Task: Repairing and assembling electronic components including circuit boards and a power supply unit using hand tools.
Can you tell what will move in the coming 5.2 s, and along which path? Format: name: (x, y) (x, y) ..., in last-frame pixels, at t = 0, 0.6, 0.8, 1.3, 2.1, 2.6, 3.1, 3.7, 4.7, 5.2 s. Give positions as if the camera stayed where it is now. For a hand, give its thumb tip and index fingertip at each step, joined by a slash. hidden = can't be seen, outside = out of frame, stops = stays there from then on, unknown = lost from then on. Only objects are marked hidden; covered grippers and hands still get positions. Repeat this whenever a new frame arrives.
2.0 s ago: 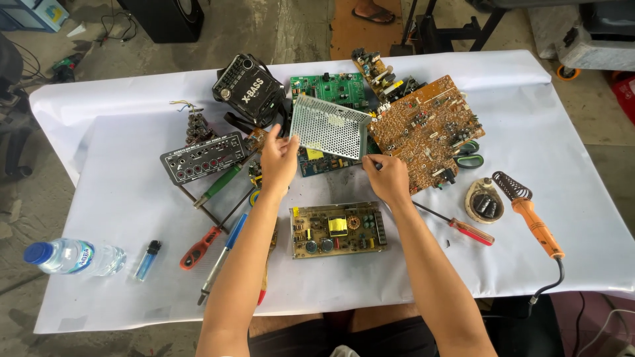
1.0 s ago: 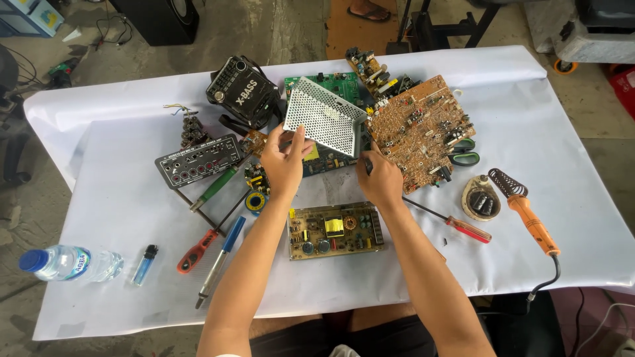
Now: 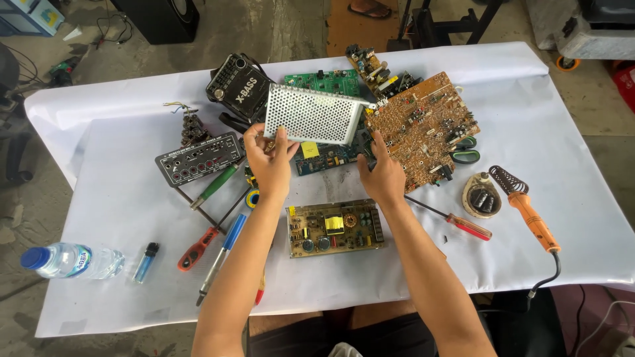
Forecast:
perforated metal cover: (314, 116) (330, 155) (336, 158) (347, 161) (334, 199) (331, 223) (332, 223) stops
stubby blue-grey screwdriver: (371, 164) (381, 179) (391, 175) (391, 182) (386, 172) (374, 188) (372, 189) (376, 186) (378, 185) (387, 206)
left hand: (280, 130)/(266, 125) (290, 162)/(280, 154) (300, 170)/(292, 158) (293, 171)/(295, 152) (300, 179)/(304, 174) (295, 206)/(297, 203) (297, 207)/(297, 204) stops
right hand: (360, 159)/(378, 133) (371, 176)/(375, 187) (380, 171)/(380, 181) (386, 162)/(376, 165) (370, 162)/(364, 153) (356, 191)/(355, 191) (354, 192)/(356, 189) (358, 186)/(364, 191) (360, 185)/(368, 187) (364, 203)/(380, 211)

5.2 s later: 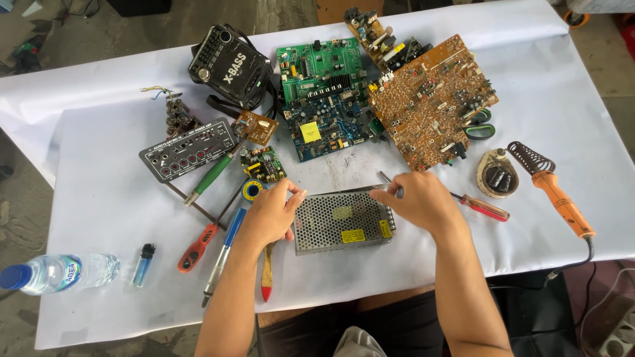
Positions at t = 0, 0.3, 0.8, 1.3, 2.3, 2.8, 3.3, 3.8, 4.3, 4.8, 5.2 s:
stubby blue-grey screwdriver: (399, 192) (397, 211) (410, 211) (409, 213) (410, 214) (410, 217) (409, 219) (408, 220) (413, 235) (401, 232) (402, 232)
left hand: (302, 198)/(301, 199) (303, 197)/(301, 199) (299, 197)/(298, 200) (300, 195)/(298, 197) (299, 207)/(289, 201) (328, 238)/(286, 213) (334, 241)/(287, 216) (324, 239)/(287, 213) (298, 224)/(287, 209) (309, 232)/(287, 209) (330, 237)/(285, 207)
right hand: (374, 190)/(390, 198) (369, 207)/(383, 204) (388, 208)/(388, 202) (388, 208)/(387, 201) (387, 205)/(395, 191) (388, 208)/(387, 192) (387, 207)/(386, 193) (388, 207)/(386, 194) (421, 216)/(394, 209) (370, 234)/(386, 188) (372, 232)/(387, 191)

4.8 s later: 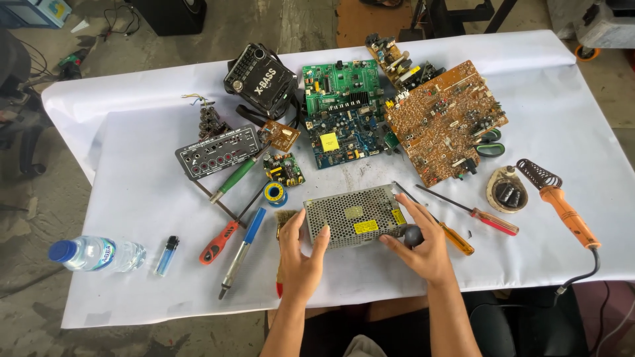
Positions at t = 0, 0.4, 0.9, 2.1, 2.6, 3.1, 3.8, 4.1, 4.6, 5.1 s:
stubby blue-grey screwdriver: (412, 236) (413, 236) (411, 237) (406, 239) (407, 237) (447, 214) (430, 234) (426, 240) (427, 238) (419, 241)
small screw: (470, 233) (470, 233) (470, 233) (470, 233) (470, 233) (446, 235) (413, 237) (399, 237) stops
left hand: (324, 231)/(304, 210) (344, 236)/(303, 207) (348, 242)/(302, 205) (348, 247)/(299, 211) (363, 255)/(352, 183) (360, 251)/(364, 190) (356, 247)/(362, 193) (358, 246)/(362, 192) stops
right hand: (382, 237)/(398, 194) (384, 235)/(399, 197) (382, 241)/(398, 199) (380, 247)/(391, 203) (379, 245)/(391, 202) (430, 207)/(431, 202) (409, 228)/(408, 227) (405, 236)/(403, 235) (403, 239)/(402, 237) (398, 241)/(401, 239)

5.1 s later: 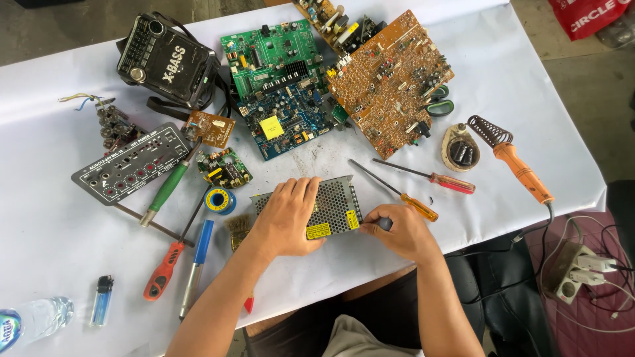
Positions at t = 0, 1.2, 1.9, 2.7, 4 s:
left hand: (322, 239)/(317, 182) (321, 241)/(317, 181) (321, 241)/(317, 181) (320, 241)/(317, 182) (342, 243)/(321, 178)
right hand: (361, 228)/(364, 225) (387, 229)/(399, 220) (380, 233)/(395, 228) (376, 234)/(391, 228) (382, 236)/(393, 230)

